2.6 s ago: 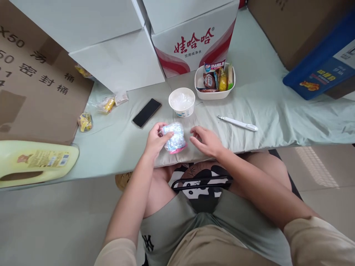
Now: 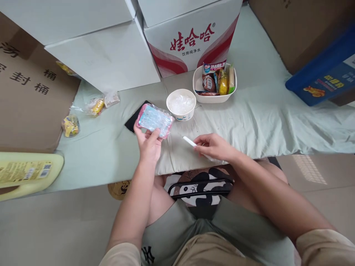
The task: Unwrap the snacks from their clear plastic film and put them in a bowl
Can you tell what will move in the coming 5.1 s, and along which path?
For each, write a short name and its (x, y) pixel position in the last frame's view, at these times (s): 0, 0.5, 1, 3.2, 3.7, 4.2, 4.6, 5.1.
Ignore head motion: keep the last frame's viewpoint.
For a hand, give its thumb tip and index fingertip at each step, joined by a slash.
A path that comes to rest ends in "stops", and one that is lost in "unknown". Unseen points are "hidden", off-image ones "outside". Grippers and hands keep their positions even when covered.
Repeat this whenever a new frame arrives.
pink and blue snack packet: (154, 121) (192, 140) (188, 145) hidden (205, 81) (200, 73) (198, 80) (198, 80)
clear plastic film: (156, 122) (193, 141) (175, 138) (194, 143) (190, 146) stops
white utility knife: (202, 150) (230, 120) (231, 124) stops
left hand: (164, 128)/(145, 117) (189, 144)/(180, 132) (165, 133)/(162, 130) (168, 125)/(168, 130) (170, 128)/(170, 134) stops
right hand: (194, 148)/(193, 149) (226, 122)/(225, 116) (203, 142)/(198, 141) unknown

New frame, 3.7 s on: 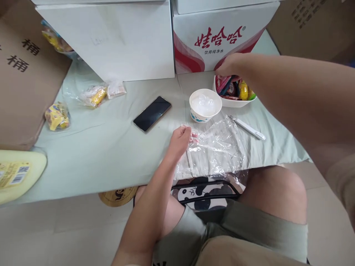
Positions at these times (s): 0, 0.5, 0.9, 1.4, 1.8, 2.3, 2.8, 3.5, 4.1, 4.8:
pink and blue snack packet: (223, 83) (221, 74) (218, 81) stops
clear plastic film: (214, 149) (213, 150) (214, 151) (213, 150) (212, 150) (213, 151) (215, 152) (211, 151) (192, 153) (208, 150)
left hand: (191, 128)/(191, 134) (191, 128)/(191, 135) (188, 128)/(190, 134) (188, 128)/(190, 135) (188, 128)/(189, 135) (188, 128)/(190, 135) (190, 129)/(191, 136) (188, 128)/(188, 135) (171, 131)/(162, 132) (184, 167)/(185, 163)
right hand: (213, 67)/(222, 65) (219, 67)/(225, 79) (226, 80)/(231, 81) (221, 73)/(224, 79) (223, 81)/(221, 81) (223, 83)/(228, 87) (225, 72)/(231, 78) (244, 72)/(232, 64) (222, 163)/(209, 147) (236, 142)/(236, 126)

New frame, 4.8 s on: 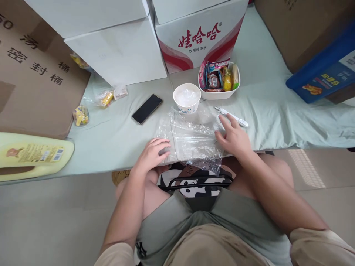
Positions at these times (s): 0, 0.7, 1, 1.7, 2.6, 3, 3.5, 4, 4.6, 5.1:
clear plastic film: (191, 138) (188, 133) (190, 130) (186, 131) (187, 143) (188, 157) (183, 131) (181, 137) (182, 145) (180, 140)
left hand: (170, 153)/(171, 150) (165, 147)/(165, 143) (157, 135)/(159, 141) (157, 128)/(157, 134) (159, 137)/(163, 128) (164, 138)/(172, 132) (156, 125)/(169, 125) (174, 132)/(174, 130) (167, 127)/(169, 138) (173, 136)/(168, 123)
right hand: (216, 131)/(218, 116) (213, 141)/(211, 143) (224, 125)/(226, 129) (218, 126)/(225, 114) (217, 145)/(211, 127) (189, 147)/(188, 134) (191, 130)/(193, 131) (188, 134)/(183, 129) (195, 137)/(192, 142) (189, 134)/(191, 122)

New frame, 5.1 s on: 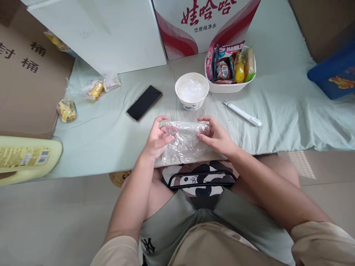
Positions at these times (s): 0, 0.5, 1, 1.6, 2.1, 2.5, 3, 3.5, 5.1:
clear plastic film: (185, 141) (188, 133) (187, 139) (189, 132) (194, 129) (193, 135) (196, 137) (197, 139) hidden
left hand: (177, 138)/(170, 121) (180, 137)/(178, 129) (176, 133)/(178, 129) (179, 136)/(175, 123) (189, 140)/(183, 124) (188, 134)/(190, 132) (198, 144)/(191, 134) (196, 141)/(189, 138) unknown
right hand: (196, 135)/(197, 120) (194, 133)/(197, 135) (197, 130)/(197, 127) (198, 133)/(203, 117) (195, 138)/(200, 138) (195, 134)/(198, 126) (193, 142)/(195, 130) (202, 133)/(206, 132) (196, 139)/(195, 139)

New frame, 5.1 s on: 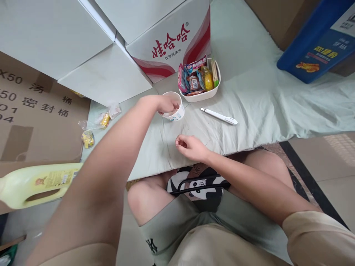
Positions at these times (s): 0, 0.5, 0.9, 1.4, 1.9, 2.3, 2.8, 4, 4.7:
white utility knife: (220, 116) (220, 116) (220, 116) (220, 116) (220, 116) (220, 116) (220, 116) (180, 141) (190, 136)
yellow snack cake packet: (104, 120) (104, 120) (104, 120) (105, 119) (91, 130) (151, 150) (175, 134) (166, 139) (165, 138)
clear plastic film: (102, 120) (102, 120) (102, 120) (104, 119) (91, 130) (152, 152) (173, 135) (166, 138) (164, 138)
right hand: (178, 147)/(178, 148) (174, 153)/(179, 156) (173, 162)/(181, 164) (172, 161)/(179, 165) (173, 163)/(181, 165) (172, 159)/(168, 148) (176, 136)/(185, 128) (181, 143)/(177, 143) (192, 136)/(189, 137)

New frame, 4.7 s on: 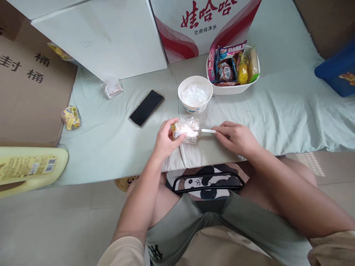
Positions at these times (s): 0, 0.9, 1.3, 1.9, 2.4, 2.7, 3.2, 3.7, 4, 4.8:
white utility knife: (214, 132) (236, 118) stops
yellow snack cake packet: (184, 130) (194, 135) (196, 135) (201, 133) (195, 139) (195, 138) (196, 142) (231, 99) (223, 58) (223, 58)
clear plastic film: (187, 130) (191, 134) (188, 133) (199, 136) (187, 151) (193, 146) (198, 153) (193, 153) (193, 152) (187, 146)
left hand: (184, 135)/(179, 120) (182, 130)/(182, 126) (167, 131)/(165, 125) (186, 144)/(190, 142) (182, 158)/(187, 157) (184, 147)/(183, 135) (184, 127)/(180, 132) (177, 127)/(175, 133) (177, 126)/(176, 131) (166, 122)/(163, 124)
right hand: (216, 133)/(209, 133) (203, 144)/(197, 128) (211, 135)/(210, 133) (232, 123)/(223, 113) (214, 143)/(212, 143) (213, 142)/(215, 144) (204, 143)/(193, 137) (224, 105)/(231, 96) (235, 56)/(237, 65) (211, 134)/(208, 129)

